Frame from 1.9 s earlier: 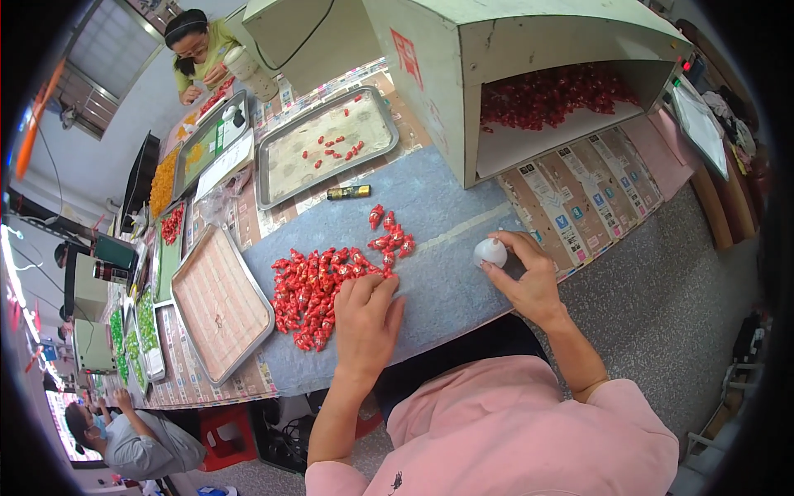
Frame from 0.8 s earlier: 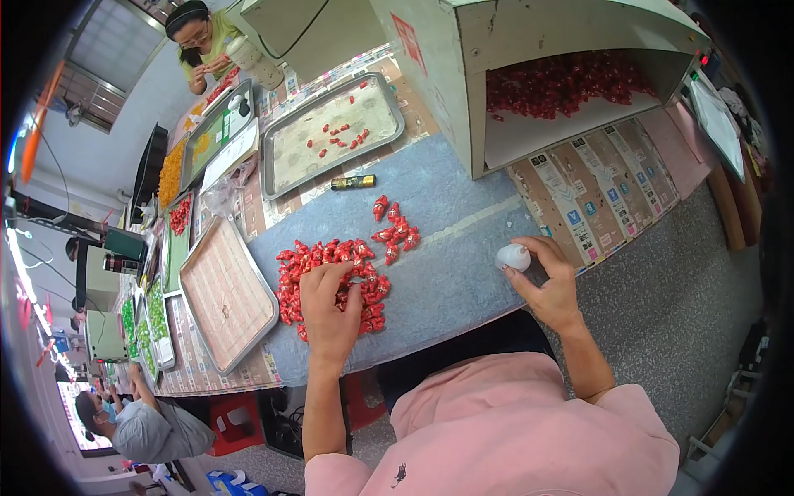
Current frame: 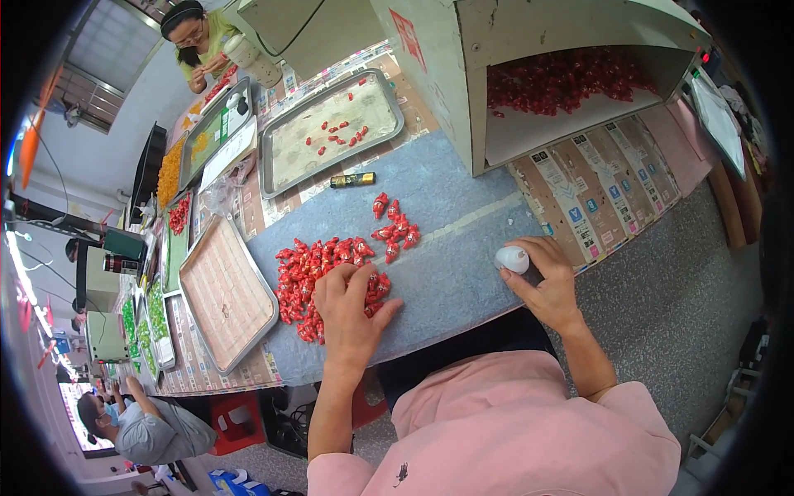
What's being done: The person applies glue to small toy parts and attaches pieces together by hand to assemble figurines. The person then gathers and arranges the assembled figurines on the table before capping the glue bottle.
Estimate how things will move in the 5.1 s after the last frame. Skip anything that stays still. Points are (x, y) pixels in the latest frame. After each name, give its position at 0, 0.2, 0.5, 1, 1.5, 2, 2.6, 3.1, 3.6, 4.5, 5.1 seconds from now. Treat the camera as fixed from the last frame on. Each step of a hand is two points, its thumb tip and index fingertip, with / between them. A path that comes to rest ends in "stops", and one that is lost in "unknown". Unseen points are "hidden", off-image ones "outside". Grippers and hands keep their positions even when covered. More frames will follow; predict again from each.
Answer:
white glue bottle: (512, 259) (512, 259) (511, 260) (511, 261) (509, 261) (511, 260) (512, 260) (532, 276) (526, 283) stops
red toy figurine: hidden hidden hidden hidden hidden hidden hidden hidden (428, 231) (401, 251) (381, 249)
small bunch of red figurines: (396, 227) (396, 227) (396, 227) (396, 227) (396, 227) (397, 227) (444, 247) stops
left hand: (391, 300)/(372, 271) (388, 301)/(378, 279) (409, 294)/(409, 283) (350, 262)/(337, 242) (364, 271)/(354, 253) (381, 241)/(385, 199) (412, 283)/(411, 248) (411, 276)/(413, 244) (425, 240)/(430, 220) (385, 252)/(387, 239) (374, 260)/(380, 243)

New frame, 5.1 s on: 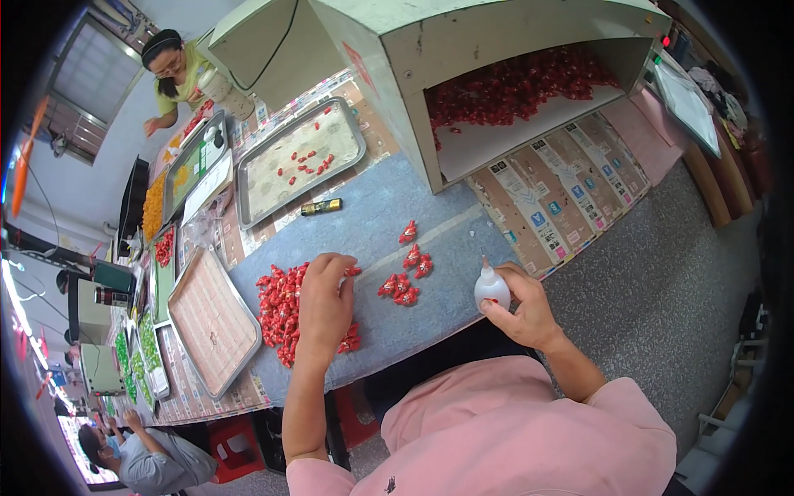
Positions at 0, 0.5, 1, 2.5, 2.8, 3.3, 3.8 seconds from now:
white glue bottle: (491, 289) (473, 297) (374, 346) (524, 349) stops
black and yellow lighter: (321, 207) (321, 207) (321, 207) (540, 306) stops
left hand: (345, 281)/(349, 264) (423, 316)/(417, 288) (373, 357)/(372, 318) (529, 351)/(532, 337) stops
right hand: (486, 305)/(489, 283) (468, 316)/(469, 292) (382, 295)/(375, 287) (552, 299)/(536, 320) stops

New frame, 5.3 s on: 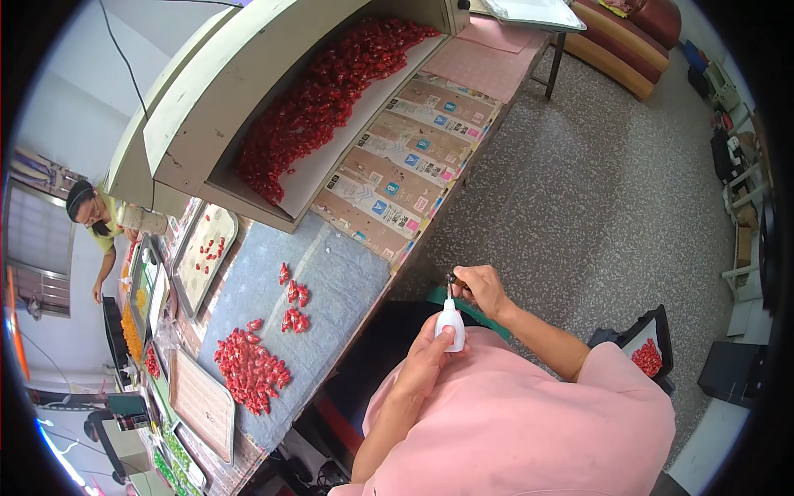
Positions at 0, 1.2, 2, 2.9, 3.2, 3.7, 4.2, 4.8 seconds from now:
white glue bottle: (450, 327) (267, 344) (218, 305) (227, 308) stops
black and yellow lighter: (455, 280) (384, 281) (258, 278) stops
white paper notebook: hidden (154, 304) (154, 304) (154, 304) (165, 291) (155, 294) stops
left hand: (451, 323)/(458, 316) (288, 339)/(266, 317) (234, 300)/(219, 296) (171, 315)/(159, 312) (178, 298)/(163, 286) (149, 289)/(148, 289) (138, 279)/(139, 280) (146, 297)/(139, 283)
right hand: (460, 269)/(457, 293) (379, 296)/(361, 282) (275, 299)/(260, 293) (351, 370)/(343, 365) (330, 363)/(326, 357) (317, 354)/(312, 349) stops

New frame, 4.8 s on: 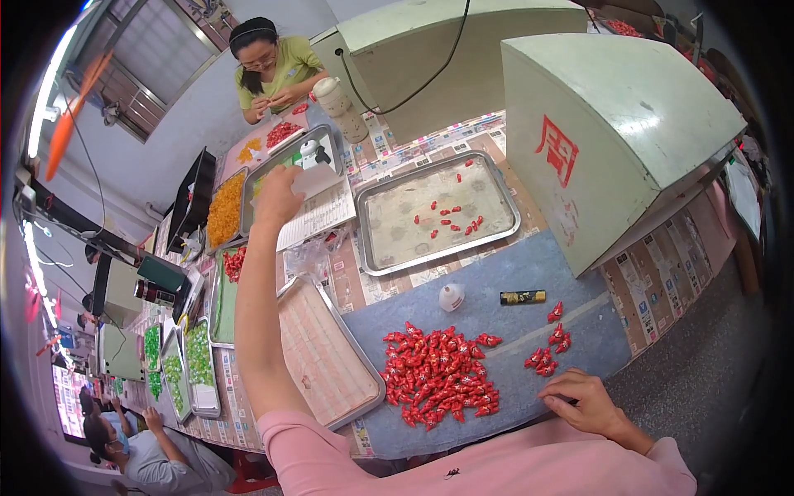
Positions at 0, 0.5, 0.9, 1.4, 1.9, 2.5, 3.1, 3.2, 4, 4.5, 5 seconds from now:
left hand: (298, 197)/(299, 176) (294, 246)/(294, 233) (289, 254)/(284, 251) (292, 250)/(290, 249) (294, 257)/(293, 256) (293, 246)/(290, 244) (295, 246)/(291, 242) (298, 251)/(292, 244) (221, 344)/(218, 341) (205, 331)/(196, 326) (198, 332)/(199, 329)

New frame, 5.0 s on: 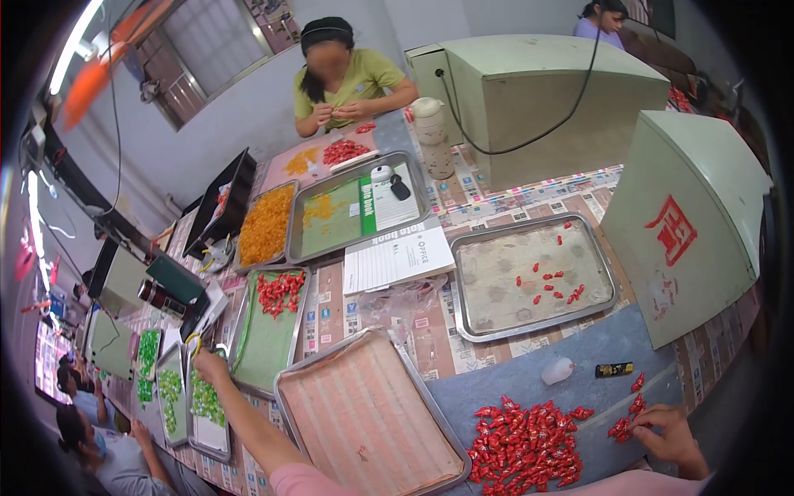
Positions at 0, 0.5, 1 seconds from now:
thin dark cutting tool: hidden (219, 334) (613, 430)
left hand: (207, 354)/(207, 351) (218, 357)/(217, 352) (540, 466)/(550, 450)
right hand: (635, 433)/(635, 426) (629, 442)/(628, 434) (575, 454)/(559, 447)

